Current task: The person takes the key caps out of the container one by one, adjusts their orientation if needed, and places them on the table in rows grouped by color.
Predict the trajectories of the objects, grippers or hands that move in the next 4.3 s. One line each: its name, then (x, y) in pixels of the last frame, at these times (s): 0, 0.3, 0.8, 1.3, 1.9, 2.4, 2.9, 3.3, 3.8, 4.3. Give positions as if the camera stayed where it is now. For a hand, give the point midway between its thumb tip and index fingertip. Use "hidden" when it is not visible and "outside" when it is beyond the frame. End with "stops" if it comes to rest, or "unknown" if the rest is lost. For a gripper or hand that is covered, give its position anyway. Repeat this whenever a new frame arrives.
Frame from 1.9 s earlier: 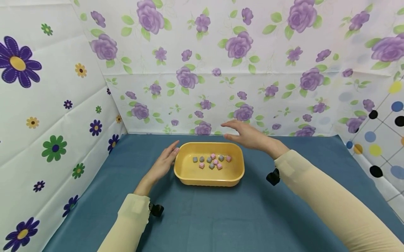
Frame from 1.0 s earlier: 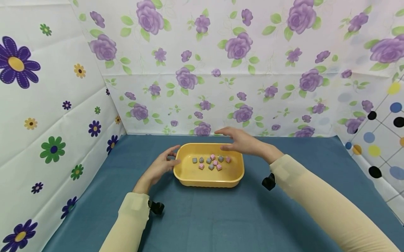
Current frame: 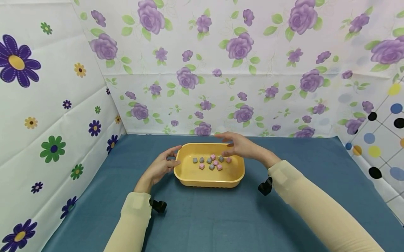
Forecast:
right hand: (215, 144) (215, 146) (214, 149) (213, 150) (212, 153) (212, 157) (212, 160) stops

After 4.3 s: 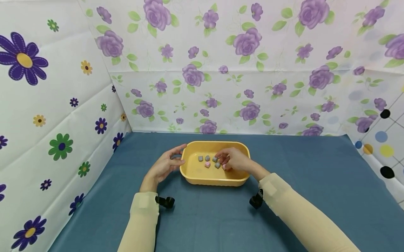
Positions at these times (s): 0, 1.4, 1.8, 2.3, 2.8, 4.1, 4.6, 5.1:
pink key cap: (224, 167) (214, 171) (214, 171) (213, 170) (214, 168) (215, 168) (213, 166) (213, 163)
right hand: (217, 162) (212, 162) (208, 164) stops

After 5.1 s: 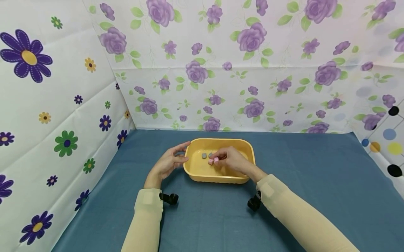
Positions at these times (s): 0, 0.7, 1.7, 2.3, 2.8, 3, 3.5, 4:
pink key cap: (216, 160) (227, 147) (262, 141) (271, 142) (271, 148) (270, 150) (269, 154) (268, 155)
right hand: (210, 160) (221, 146) (254, 140) (263, 141) (264, 147) (263, 150) (262, 153) (261, 154)

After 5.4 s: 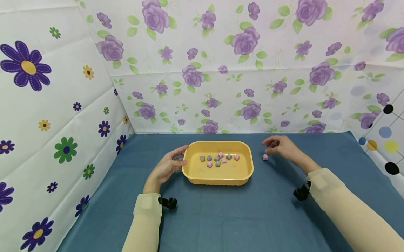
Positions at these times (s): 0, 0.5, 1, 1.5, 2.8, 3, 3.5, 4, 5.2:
right hand: (259, 147) (254, 140) (247, 138) (240, 136) (225, 143) (224, 144) (221, 148) (219, 151) (218, 156)

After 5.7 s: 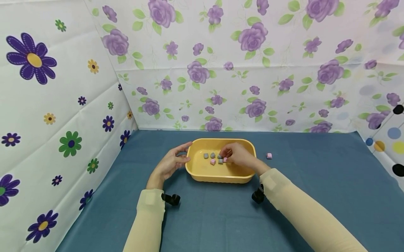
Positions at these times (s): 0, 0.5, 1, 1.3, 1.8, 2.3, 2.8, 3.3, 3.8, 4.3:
pink key cap: (225, 160) (225, 160) (224, 159) (225, 158) (225, 151) (227, 149) (237, 142) (253, 139) (263, 140) (271, 141)
right hand: (220, 157) (220, 158) (218, 156) (218, 155) (220, 149) (223, 148) (232, 141) (246, 138) (257, 138) (264, 139)

